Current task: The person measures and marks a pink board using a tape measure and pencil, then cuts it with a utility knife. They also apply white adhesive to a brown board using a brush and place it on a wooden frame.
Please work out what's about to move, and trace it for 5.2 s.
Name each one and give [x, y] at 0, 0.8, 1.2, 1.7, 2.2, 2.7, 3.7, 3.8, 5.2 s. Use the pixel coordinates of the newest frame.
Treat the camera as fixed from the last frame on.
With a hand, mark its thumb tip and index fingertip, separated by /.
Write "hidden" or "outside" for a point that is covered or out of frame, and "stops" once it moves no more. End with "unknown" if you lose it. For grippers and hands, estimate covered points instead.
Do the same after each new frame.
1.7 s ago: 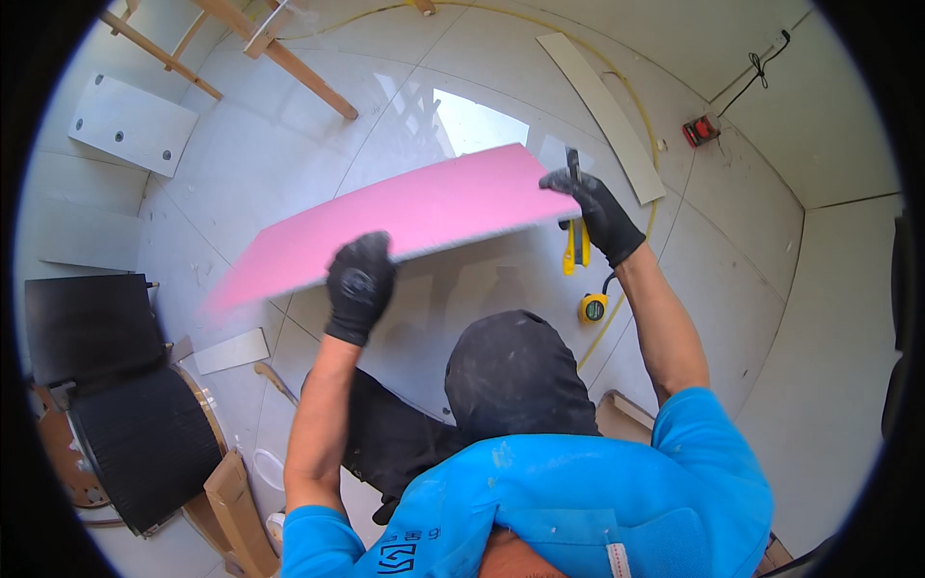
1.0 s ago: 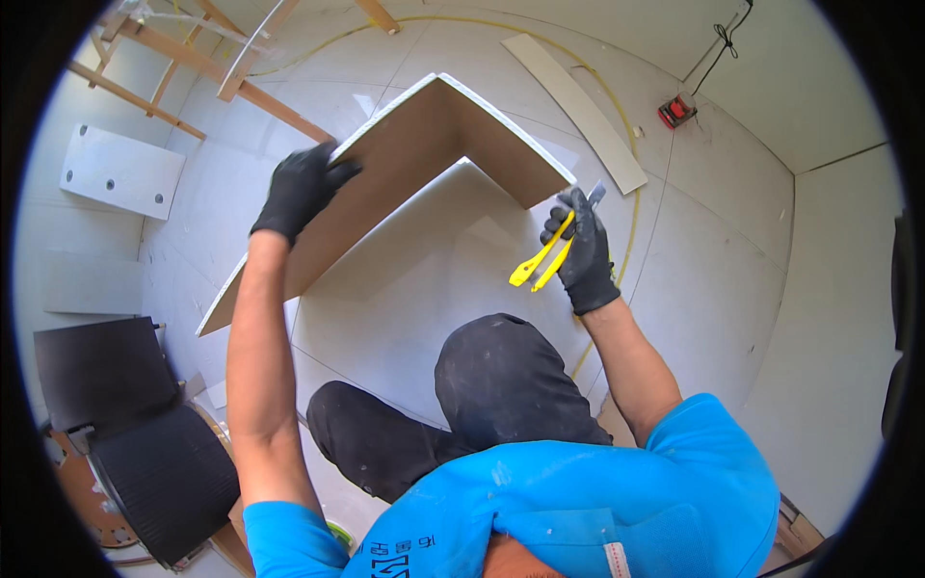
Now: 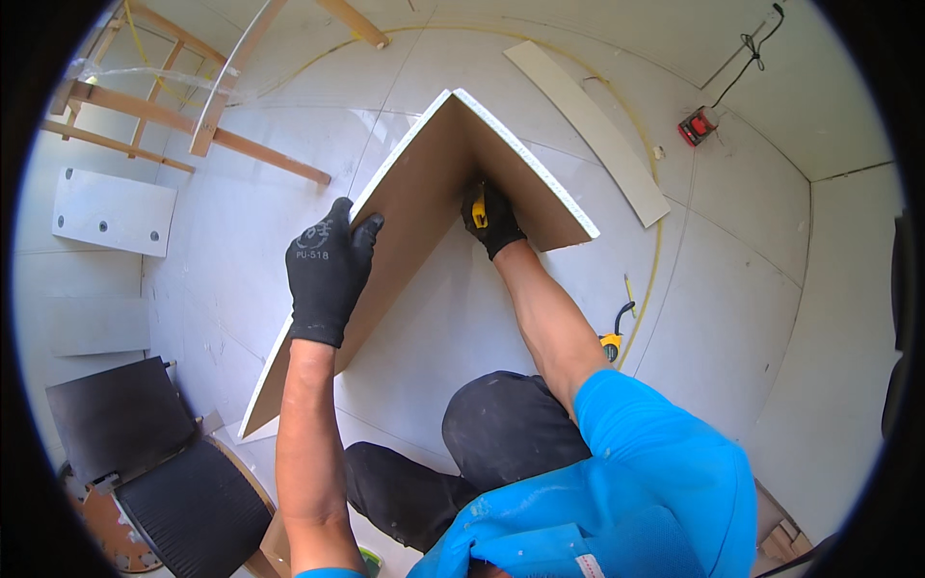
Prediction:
large pink board with brown back: [387, 238] [383, 237] [390, 239] [412, 268] [366, 240] [390, 328] [287, 239] [283, 244] [409, 314]
small brown board offcut: [528, 181] [570, 160] [617, 109] [606, 144] stops
yellow utility knife: [478, 210] [620, 88] [694, 161] [597, 255] [556, 295] [518, 314] [495, 284] [489, 289] [491, 240]
left hand: [369, 220]/[347, 219] [352, 245]/[336, 223] [326, 324]/[316, 314] [359, 340]/[347, 329] [309, 358]/[297, 342] [347, 414]/[352, 389] [197, 367]/[204, 354] [199, 369]/[205, 354] [349, 384]/[359, 370]
right hand: [482, 177]/[476, 177] [593, 93]/[609, 72] [684, 130]/[691, 135] [585, 233]/[584, 232] [542, 264]/[539, 267] [491, 296]/[490, 302] [465, 249]/[466, 248] [459, 259]/[462, 258] [483, 256]/[488, 236]

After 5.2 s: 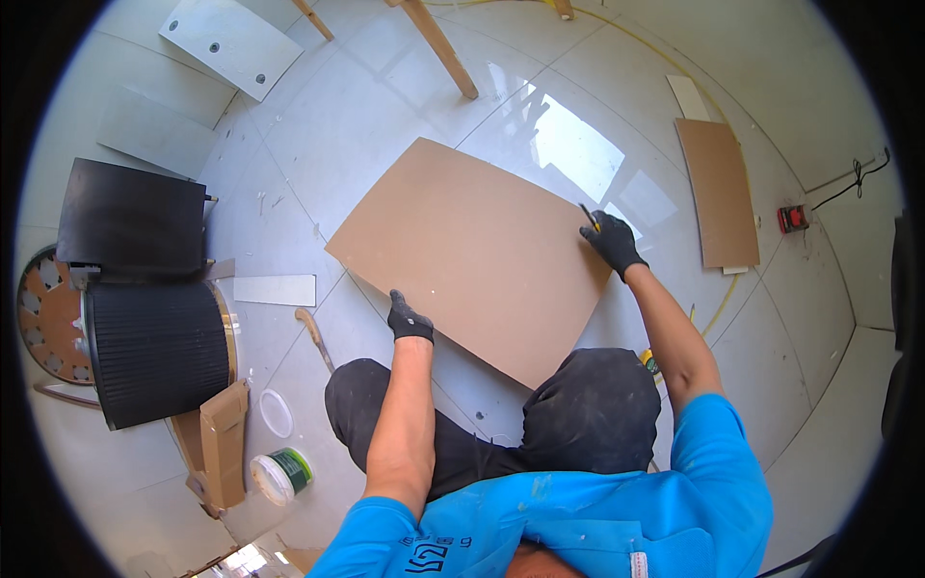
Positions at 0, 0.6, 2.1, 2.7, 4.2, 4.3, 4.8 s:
large pink board with brown back: [477, 257] [495, 203] [503, 243] [511, 247] stops
yellow utility knife: [594, 223] [640, 277] [611, 344] hidden [642, 331] stops
yellow tape measure: [650, 363] [650, 363] [650, 363] hidden [649, 356] [649, 354] [633, 275]
yellow-green pencil: [689, 314] [689, 314] [689, 314] [689, 314] [689, 314] [689, 314] [677, 293]
left hand: [390, 289]/[405, 282] [410, 182]/[420, 191] [377, 388]/[379, 385] [398, 365]/[398, 365] [346, 292]/[352, 296] [370, 258]/[371, 258] [609, 264]/[615, 276]
right hand: [582, 232]/[592, 219] [622, 288]/[621, 259] [601, 322]/[606, 325] [610, 325]/[616, 332] [636, 361]/[660, 344] [635, 361]/[657, 347] [675, 288]/[676, 272]

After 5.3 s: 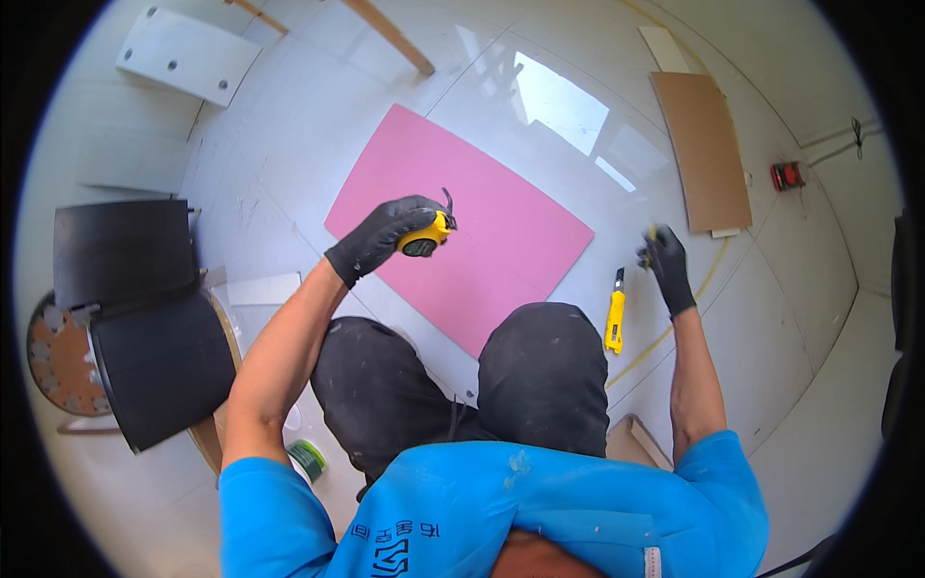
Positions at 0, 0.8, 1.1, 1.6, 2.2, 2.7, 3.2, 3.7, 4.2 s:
yellow tape measure: [425, 236] [343, 312] [358, 292] [351, 287] [354, 296] [356, 293] [355, 294] [355, 295] [376, 311]
yellow-green pencil: [652, 236] [496, 62] [557, 141] [447, 160] [360, 188] [370, 199] [376, 203] [384, 181] [439, 183]
left hand: [435, 213]/[446, 212] [365, 291]/[367, 294] [374, 268]/[376, 278] [367, 262]/[368, 274] [371, 270]/[374, 282] [373, 268]/[374, 281] [373, 270]/[374, 282] [375, 271]/[377, 283] [395, 286]/[397, 296]
right hand: [645, 239]/[641, 239] [487, 76]/[503, 90] [549, 139]/[552, 150] [435, 169]/[442, 148] [353, 202]/[359, 202] [363, 214]/[371, 213] [372, 217]/[379, 216] [371, 192]/[379, 195] [423, 191]/[429, 194]

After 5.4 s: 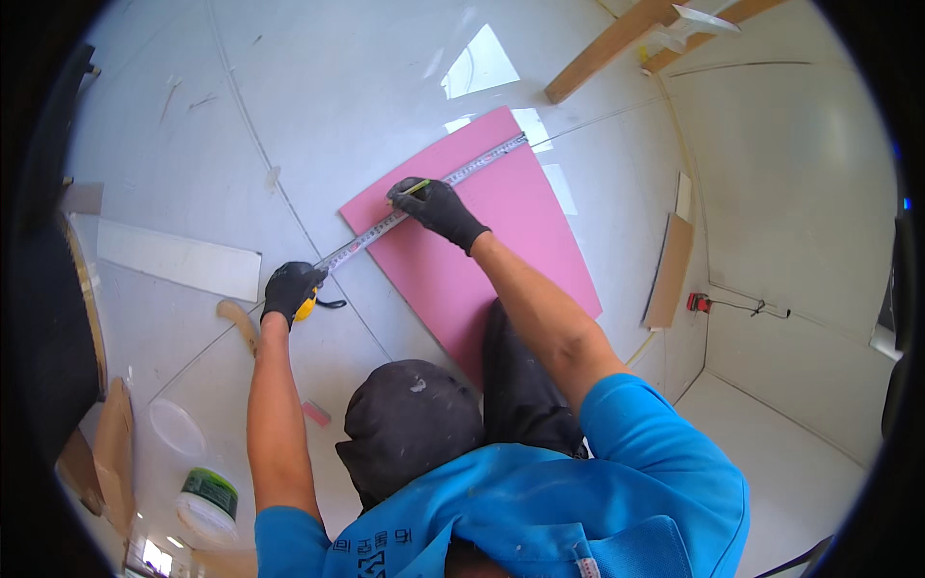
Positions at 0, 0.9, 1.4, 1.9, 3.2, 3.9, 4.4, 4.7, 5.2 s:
yellow tape measure: [305, 305] [310, 308] [310, 308] [310, 307] [404, 300] [409, 305] [409, 307] [409, 305] [343, 329]
yellow-green pencil: [413, 188] [387, 197] [387, 198] [400, 182] [390, 233] [392, 240] stops
left hand: [328, 272]/[319, 283] [327, 274]/[314, 289] [328, 273]/[316, 289] [331, 272]/[321, 286] [388, 268]/[399, 279] [396, 280]/[403, 288] [398, 287]/[402, 295] [400, 282]/[403, 294] [320, 299]/[333, 309]
right hand: [400, 196]/[398, 199] [376, 214]/[380, 216] [376, 218]/[379, 218] [386, 196]/[380, 195] [378, 225]/[372, 226] [381, 232]/[374, 234] [381, 232]/[376, 234] [383, 231]/[377, 233] [376, 238]/[370, 237]

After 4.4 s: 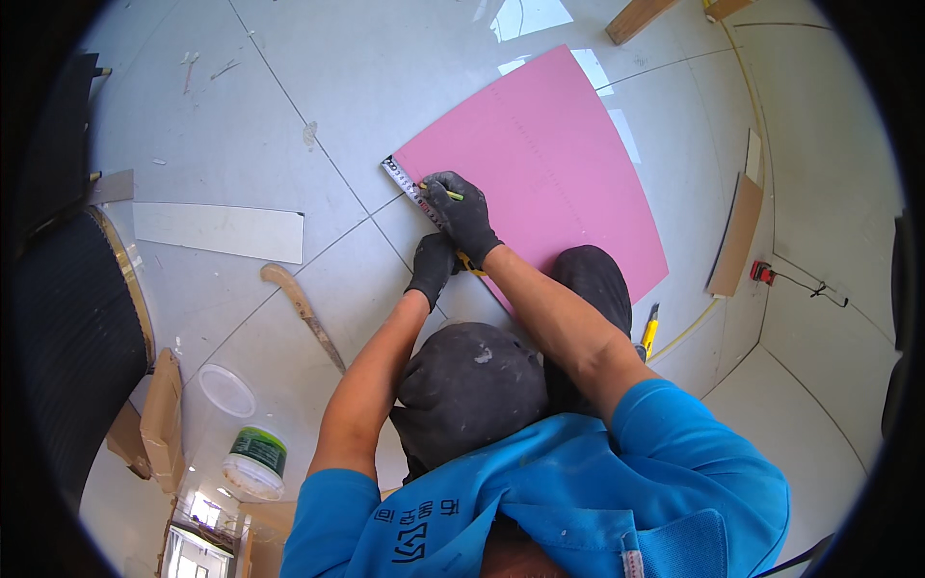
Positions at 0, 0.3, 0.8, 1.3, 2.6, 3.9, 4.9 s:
large pink board with brown back: [535, 182] [535, 182] [535, 182] [535, 182] [535, 182] [524, 213] [638, 189]
yellow tape measure: [465, 260] [466, 259] [396, 285] [402, 275] hidden [393, 279] [393, 279]
yellow-green pencil: [445, 192] [447, 193] [442, 198] [442, 198] hidden [679, 305] [679, 305]
left hand: [454, 240]/[458, 247] [456, 235]/[459, 246] [370, 255]/[385, 264] [373, 252]/[387, 259] [350, 240]/[340, 235] [408, 315]/[410, 308] [583, 233]/[570, 215]
right hand: [433, 184]/[428, 186] [435, 183]/[429, 185] [427, 190]/[422, 189] [431, 189]/[426, 189] [630, 322]/[640, 315] [609, 252]/[630, 232] [668, 269]/[686, 258]

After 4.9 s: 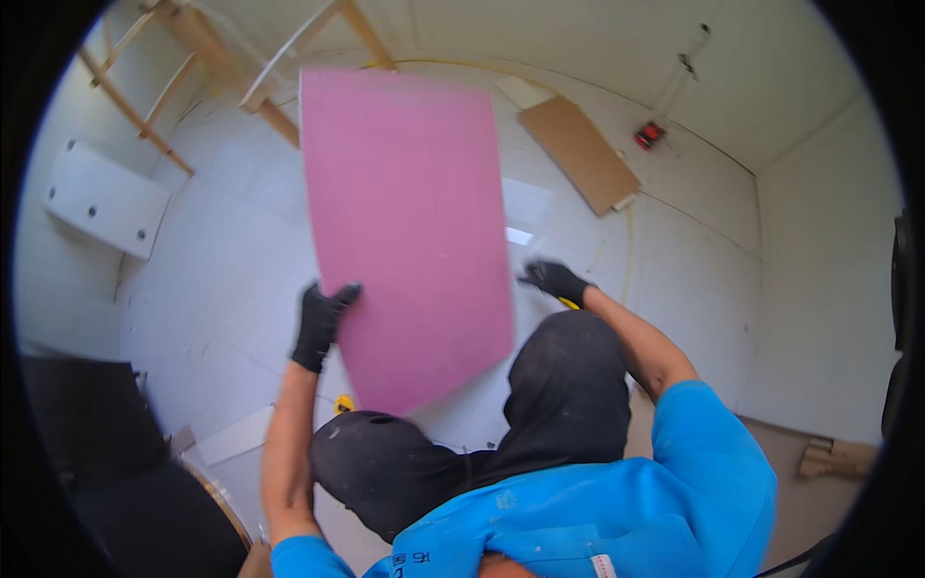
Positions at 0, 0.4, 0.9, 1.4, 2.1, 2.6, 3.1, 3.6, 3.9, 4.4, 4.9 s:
large pink board with brown back: [412, 238] [460, 205] [430, 304] [387, 310] stops
long white strip: [520, 92] [520, 92] [520, 92] [520, 92] [635, 185] [742, 153] [443, 318] stops
left hand: [361, 296]/[359, 293] [313, 202]/[316, 171] [371, 256]/[370, 235] [349, 343]/[347, 335] [351, 361]/[345, 354] [378, 333]/[372, 325] [395, 325]/[400, 270] [396, 316]/[414, 274] [398, 315]/[415, 275] stops
right hand: [522, 253]/[537, 230] [589, 196]/[584, 179] [514, 294]/[504, 293] [612, 221]/[607, 223] [641, 197]/[641, 200] [759, 183]/[766, 168] [533, 344]/[541, 342] [533, 337]/[543, 334] [535, 337]/[547, 339] stops

